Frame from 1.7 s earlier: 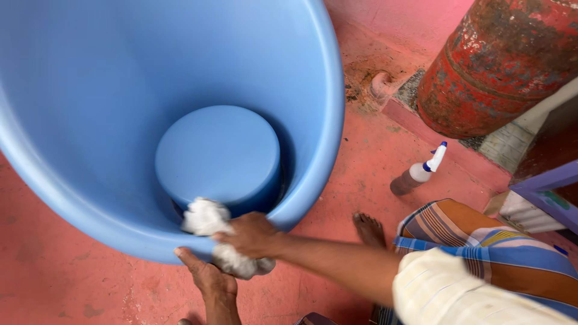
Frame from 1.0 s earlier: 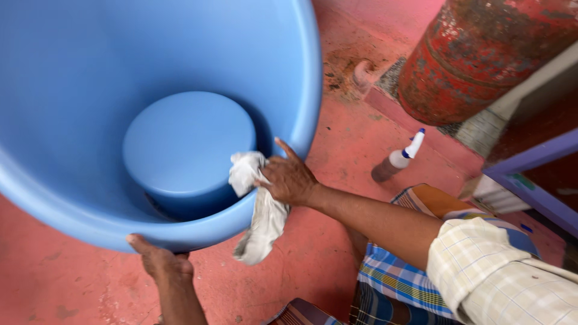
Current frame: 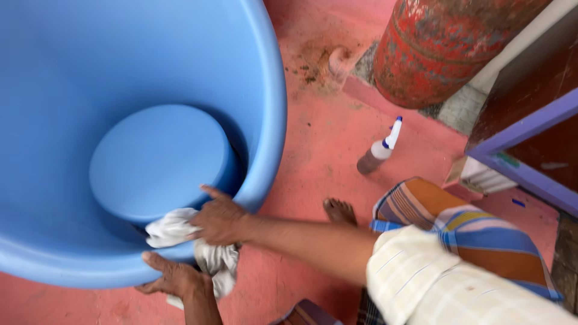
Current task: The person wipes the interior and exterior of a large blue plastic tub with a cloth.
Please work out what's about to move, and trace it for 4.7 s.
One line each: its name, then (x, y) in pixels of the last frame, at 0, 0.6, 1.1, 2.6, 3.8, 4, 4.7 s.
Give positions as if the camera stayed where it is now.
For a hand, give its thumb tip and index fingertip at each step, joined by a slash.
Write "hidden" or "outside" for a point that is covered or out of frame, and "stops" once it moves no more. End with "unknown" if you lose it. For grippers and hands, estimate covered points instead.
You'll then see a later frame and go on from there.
large blue plastic tub: (140, 122) (116, 113) (137, 128) stops
white cloth: (199, 248) (233, 212) (171, 193) (118, 166) (105, 174) (145, 176) (227, 155)
left hand: (144, 259)/(134, 283) (148, 249)/(131, 278) (144, 186)/(114, 174) (144, 168)/(120, 156) (122, 184)/(83, 188) (181, 193)/(154, 176) (224, 183)/(209, 154)
right hand: (193, 234)/(201, 224) (166, 242)/(187, 244) (150, 148)/(148, 157) (209, 180)/(193, 159) (194, 179)/(199, 154) (197, 172)/(197, 144) (172, 162)/(179, 138)

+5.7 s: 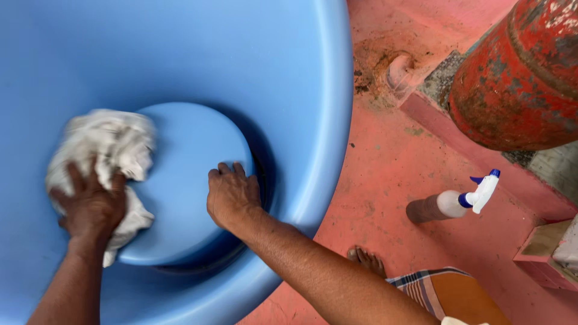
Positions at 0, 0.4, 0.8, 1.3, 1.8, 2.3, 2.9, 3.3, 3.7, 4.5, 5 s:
large blue plastic tub: (176, 131) (176, 131) (176, 131) (176, 131) (199, 111) (213, 119) (264, 74) (218, 78) (206, 57) (155, 69) (223, 63)
white cloth: (107, 158) (99, 220) (222, 233) (258, 140) (266, 165) (268, 197) (256, 195) (235, 30) (258, 182) outside (247, 138)
left hand: (124, 176)/(96, 162) (122, 244)/(81, 233) (231, 255)/(232, 243) (282, 149)/(289, 152) (282, 198)/(278, 177) (277, 225)/(280, 212) (282, 183)/(290, 184) (277, 124)/(276, 113) (268, 174)/(284, 180) (322, 62)/(306, 31) (268, 136)/(284, 148)
right hand: (215, 191)/(216, 182) (207, 197)/(210, 184) (208, 181)/(207, 167) (305, 63)/(352, 28) (303, 116)/(360, 73) (313, 100)/(350, 1) (302, 117)/(347, 39) (301, 88)/(351, 38) (301, 85)/(347, 39) (358, 73)/(372, 46) (323, 85)/(368, 52)

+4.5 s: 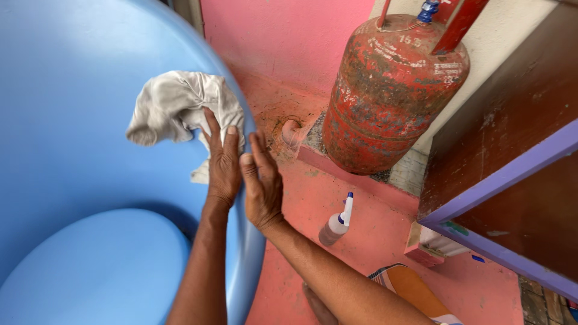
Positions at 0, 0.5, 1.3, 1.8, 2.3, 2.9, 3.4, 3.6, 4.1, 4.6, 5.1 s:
large blue plastic tub: (113, 176) (151, 164) (148, 166) (129, 172) (126, 173) (112, 181) (98, 183) (96, 185) (139, 163) (126, 160) (117, 164)
white cloth: (183, 110) (182, 204) (183, 172) (195, 241) (210, 194) (189, 161) (204, 189) (206, 200) (182, 150) (183, 106) (166, 215)
left hand: (228, 147)/(214, 126) (199, 199)/(214, 205) (196, 174)/(208, 177) (210, 261)/(218, 246) (242, 252)/(225, 222) (256, 145)/(215, 130) (279, 196)/(233, 162) (269, 220)/(238, 181) (216, 139)/(214, 127) (231, 108)/(235, 94) (205, 227)/(222, 234)
right hand: (245, 159)/(255, 137) (225, 171)/(251, 143) (240, 172)/(256, 147) (250, 163)/(254, 142) (287, 154)/(255, 140) (269, 168)/(261, 150) (254, 151)/(269, 124) (232, 124)/(262, 85) (244, 123)/(268, 86) (250, 123)/(270, 94) (264, 113)/(272, 96)

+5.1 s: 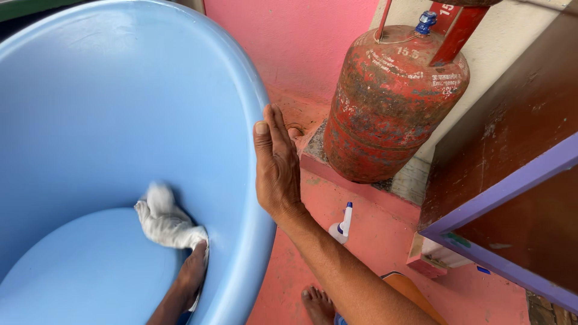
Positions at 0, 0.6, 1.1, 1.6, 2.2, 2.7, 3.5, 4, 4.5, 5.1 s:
large blue plastic tub: (122, 172) (107, 183) (125, 184) (172, 156) (135, 166) (191, 175) (177, 178) (185, 156) (236, 142) (192, 128)
white cloth: (168, 221) (230, 73) (240, 60) (264, 118) (241, 77) (295, 154) (245, 146) (171, 227) (177, 167) (171, 181)
left hand: (206, 234)/(223, 240) (218, 165)/(221, 158) (266, 107)/(264, 89) (281, 168)/(278, 153) (261, 110)/(221, 65) (314, 180)/(283, 142) (224, 217)/(229, 219) (206, 210)/(215, 220) (220, 167)/(230, 182) (214, 152)/(228, 174)
right hand: (263, 123)/(272, 106) (268, 125)/(273, 110) (279, 129)/(281, 103) (314, 141)/(267, 129) (295, 161)/(261, 158) (264, 93)/(270, 80) (233, 108)/(279, 67) (222, 128)/(265, 81) (223, 107)/(265, 80) (216, 127)/(255, 90)

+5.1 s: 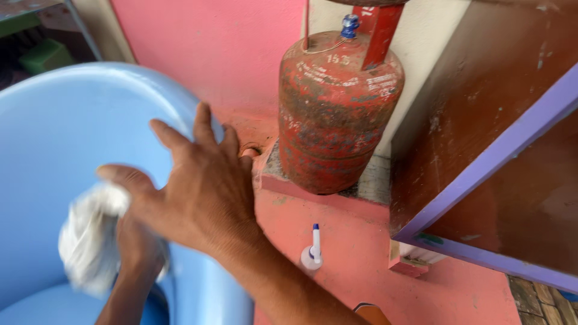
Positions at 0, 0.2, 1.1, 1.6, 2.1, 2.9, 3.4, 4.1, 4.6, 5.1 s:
large blue plastic tub: (77, 185) (47, 269) outside outside outside outside outside outside hidden outside
white cloth: (95, 237) (84, 157) (129, 263) (148, 78) (138, 208) (151, 204) outside outside outside hidden
left hand: (145, 192)/(169, 212) (151, 166)/(167, 164) (171, 277)/(191, 266) (192, 150)/(181, 125) (101, 166)/(140, 150) outside unknown
right hand: (108, 178)/(163, 121) (125, 164)/(168, 116) (154, 106)/(182, 101) (154, 90)/(166, 106) (146, 122)/(156, 86) (161, 238)/(174, 186) outside unknown

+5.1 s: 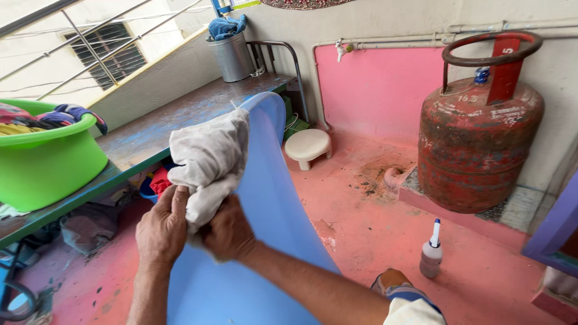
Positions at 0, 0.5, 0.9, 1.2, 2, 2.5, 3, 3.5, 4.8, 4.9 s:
large blue plastic tub: (253, 226) (244, 225) (244, 243) (243, 238) (231, 232) (213, 220) (221, 223) (249, 226) (226, 217) (241, 214)
white cloth: (210, 162) (213, 234) (259, 173) (207, 216) (243, 166) (193, 193) (196, 196) (231, 193) (240, 136) (211, 174)
left hand: (183, 186)/(182, 184) (177, 180)/(178, 174) (200, 175)/(203, 167) (178, 179)/(184, 175) (175, 189)/(175, 185) (107, 224)/(113, 218) (150, 194)/(144, 193) (178, 188)/(165, 185) (165, 223)/(148, 204) (161, 227)/(144, 203)
right hand: (208, 209)/(208, 198) (182, 245)/(182, 240) (248, 148)/(247, 150) (175, 259)/(181, 247) (236, 152)/(242, 150) (167, 217)/(152, 208) (173, 220)/(157, 211) (199, 218)/(193, 207) (201, 144)/(211, 130) (156, 197)/(166, 176)

